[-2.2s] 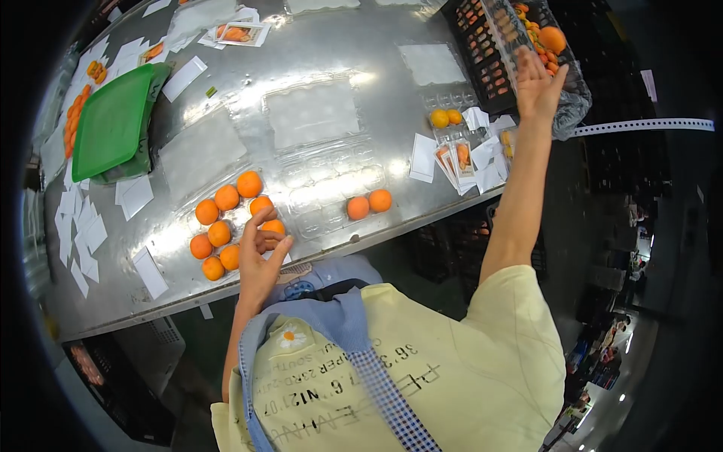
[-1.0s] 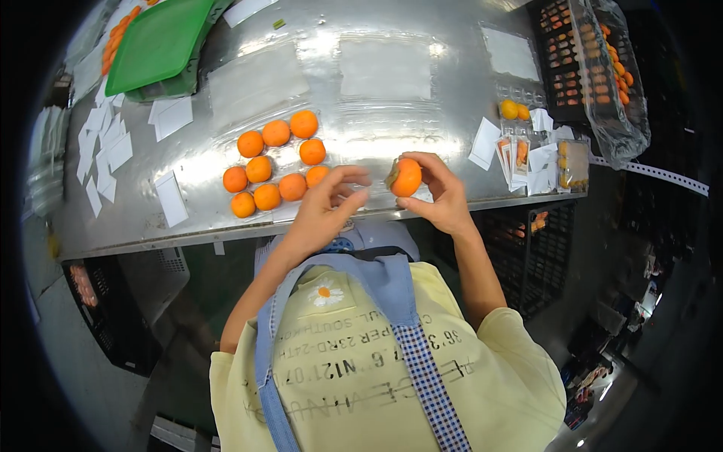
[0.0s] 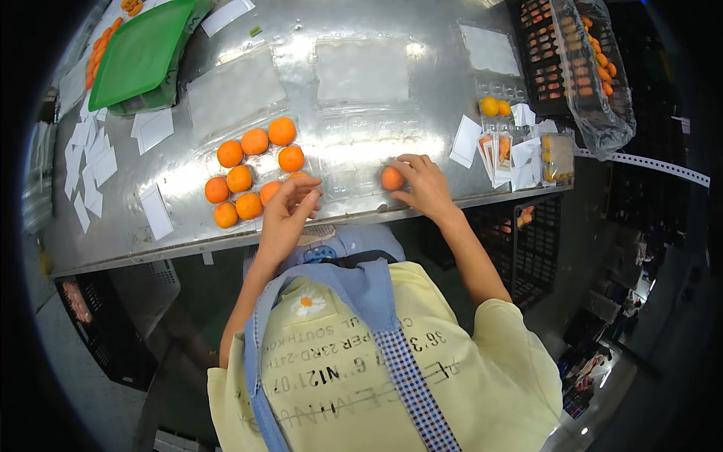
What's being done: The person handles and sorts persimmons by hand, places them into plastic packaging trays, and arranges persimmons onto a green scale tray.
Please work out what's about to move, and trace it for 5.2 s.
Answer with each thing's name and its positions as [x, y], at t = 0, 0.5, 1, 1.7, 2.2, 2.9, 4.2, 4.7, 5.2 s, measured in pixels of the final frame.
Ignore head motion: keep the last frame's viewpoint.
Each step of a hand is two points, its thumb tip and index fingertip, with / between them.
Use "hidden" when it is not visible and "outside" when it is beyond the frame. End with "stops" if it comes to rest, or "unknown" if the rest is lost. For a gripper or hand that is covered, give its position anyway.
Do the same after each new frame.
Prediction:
reddish-orange persimmon: [392, 179] [395, 175] [371, 178] hidden hidden hidden hidden hidden hidden
empty clear plastic clamshell tray: [365, 113] [365, 113] [365, 113] [367, 112] [400, 105] [154, 376] hidden hidden hidden
left hand: [316, 196]/[318, 182] [337, 208]/[331, 175] [347, 222]/[330, 167] [327, 196]/[320, 174] [308, 207]/[293, 189] [146, 353]/[152, 342] unknown
right hand: [397, 193]/[396, 164] [392, 185]/[396, 164] [380, 172]/[365, 165] [413, 97]/[418, 103] [459, 90]/[454, 97] [141, 312]/[148, 305] [125, 252]/[131, 253] [137, 242]/[145, 243] [135, 244]/[137, 246]

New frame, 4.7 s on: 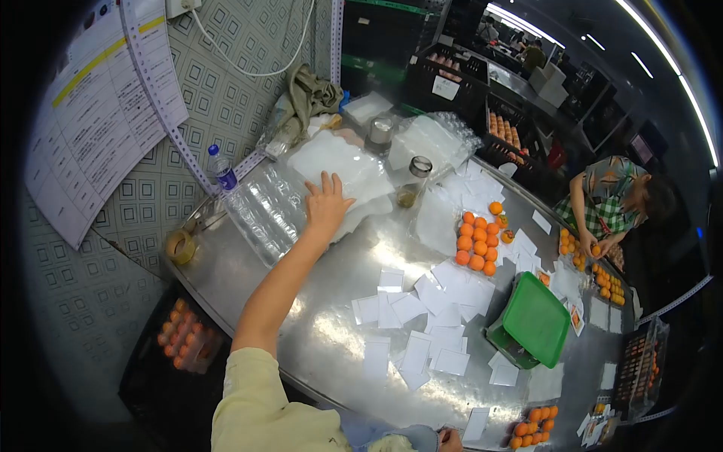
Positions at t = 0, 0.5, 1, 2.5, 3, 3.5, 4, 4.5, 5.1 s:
empty clear plastic clamshell tray: [305, 192] [322, 202] outside hidden hidden hidden hidden hidden hidden
clear clamshell tray filled with persimmons: hidden hidden hidden outside outside outside outside outside [575, 429]
left hand: [347, 201]/[334, 176] [335, 207]/[330, 177] outside unknown
right hand: [443, 431]/[444, 433] [443, 432]/[444, 434] outside outside outside outside outside outside [585, 422]/[584, 416]

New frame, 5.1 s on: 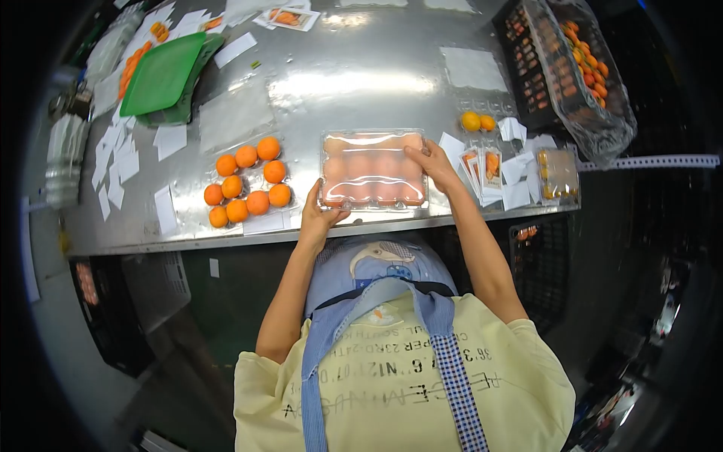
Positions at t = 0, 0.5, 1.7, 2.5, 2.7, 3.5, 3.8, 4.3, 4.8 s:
clear clamshell tray filled with persimmons: [373, 171] [367, 152] [366, 151] [366, 144] [364, 144] [355, 147] [353, 146] [360, 150] [362, 153]
orange persimmon with green calyx: [411, 194] hidden [402, 178] [402, 168] stops
yellow-orange persimmon: [410, 169] [403, 159] [404, 154] [403, 145] [404, 144] [400, 147] stops
left hand: [338, 210]/[322, 182] [332, 197]/[323, 192] [326, 187]/[329, 185] [329, 186]/[330, 184] [326, 185]/[329, 182] [330, 187]/[328, 189] [331, 187]/[327, 189] [334, 195]/[329, 197] [323, 204]/[323, 204]
right hand: [410, 152]/[415, 141] [332, 191]/[319, 178] [329, 196]/[312, 179] [328, 192]/[315, 177] [323, 191]/[313, 177] [320, 137]/[307, 129] [332, 82]/[315, 79] [337, 39]/[332, 23] [406, 139]/[409, 130]

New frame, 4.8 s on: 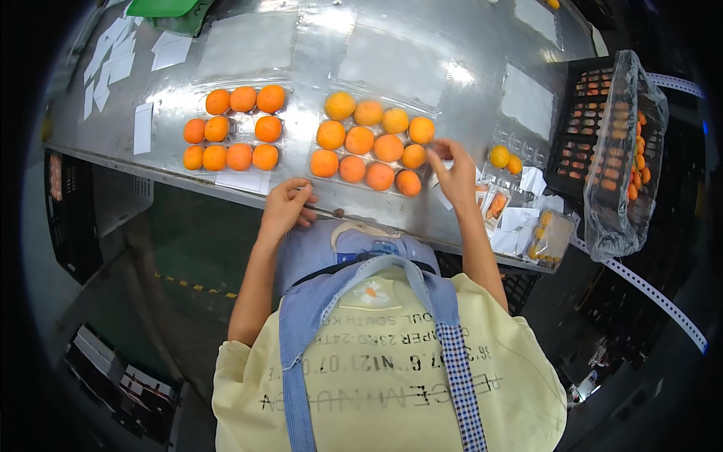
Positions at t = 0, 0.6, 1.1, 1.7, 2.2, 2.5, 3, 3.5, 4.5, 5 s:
orange persimmon with green calyx: [408, 182] [419, 199] [399, 239] [404, 255] [283, 224] [229, 191] [210, 173] [223, 125] [232, 124] [196, 124]
left hand: [309, 187]/[310, 183] [371, 233]/[365, 204] [383, 230]/[412, 221] [387, 237]/[405, 237] [263, 204]/[290, 203] [207, 175]/[237, 172] [195, 165]/[216, 149] [168, 138]/[173, 131] [174, 129]/[178, 123] [205, 114]/[213, 110]
right hand: [429, 153]/[436, 143] [428, 208]/[419, 193] [442, 224]/[425, 222] [403, 278]/[407, 242] [288, 209]/[287, 203] [250, 184]/[252, 174] [206, 196]/[216, 158] [228, 140]/[227, 111] [233, 143]/[233, 112] [192, 138]/[196, 99]

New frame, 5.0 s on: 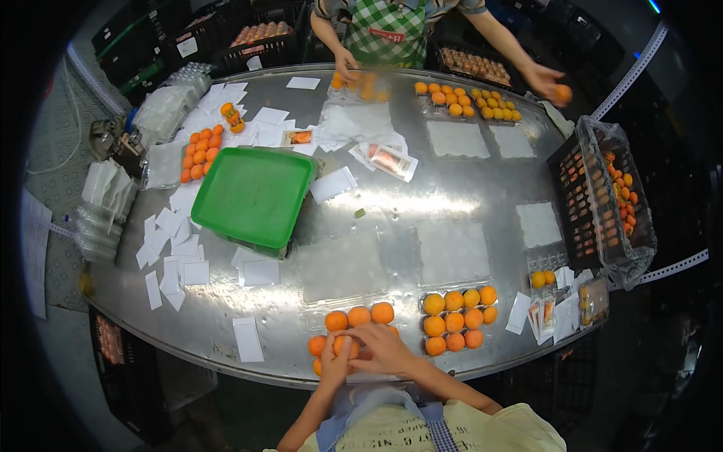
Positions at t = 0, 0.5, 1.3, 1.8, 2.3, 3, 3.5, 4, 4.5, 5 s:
orange persimmon with green calyx: [346, 348] [352, 342] [359, 340] [359, 342] [344, 353] [347, 356] [378, 334] [359, 345] [353, 357] [601, 213]
left hand: [348, 339]/[349, 334] [348, 332]/[352, 326] [352, 340]/[355, 321] [347, 343]/[356, 325] [330, 336]/[354, 339] [329, 342]/[350, 333] [311, 347]/[327, 341] [337, 366]/[329, 343] [355, 369]/[348, 344] [341, 358]/[338, 343]
right hand: [353, 361]/[349, 333] [358, 353]/[350, 327] [362, 356]/[361, 325] [362, 359]/[361, 326] [365, 358]/[363, 332] [353, 371]/[354, 344] [381, 335]/[378, 331] [364, 339]/[358, 339] [361, 347]/[354, 354] [605, 231]/[588, 219]

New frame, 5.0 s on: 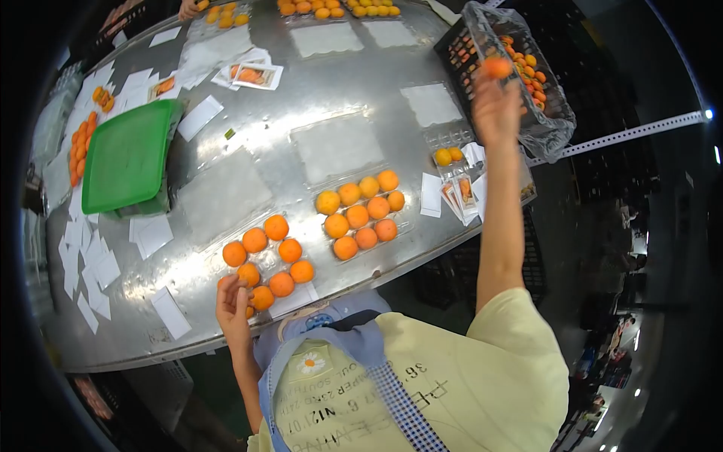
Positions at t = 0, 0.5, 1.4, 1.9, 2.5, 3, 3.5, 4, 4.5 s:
yellow-orange persimmon: [395, 200] [395, 200] [398, 202] [334, 264] [275, 281] [271, 290] [278, 263] [265, 263] [265, 264]
left hand: [242, 289]/[235, 275] [261, 309]/[258, 300] [297, 291]/[293, 281] [331, 296]/[311, 258] [283, 299]/[268, 274] [264, 301]/[265, 279] [224, 296]/[219, 281] [215, 307]/[214, 298] [214, 306]/[213, 297]
right hand: [504, 87]/[480, 77] [400, 174]/[398, 164] [398, 208]/[404, 188] [352, 258]/[327, 254] [270, 291]/[278, 276] [281, 304]/[271, 274] [279, 282]/[273, 254] [270, 274]/[257, 255] [277, 266]/[268, 250]

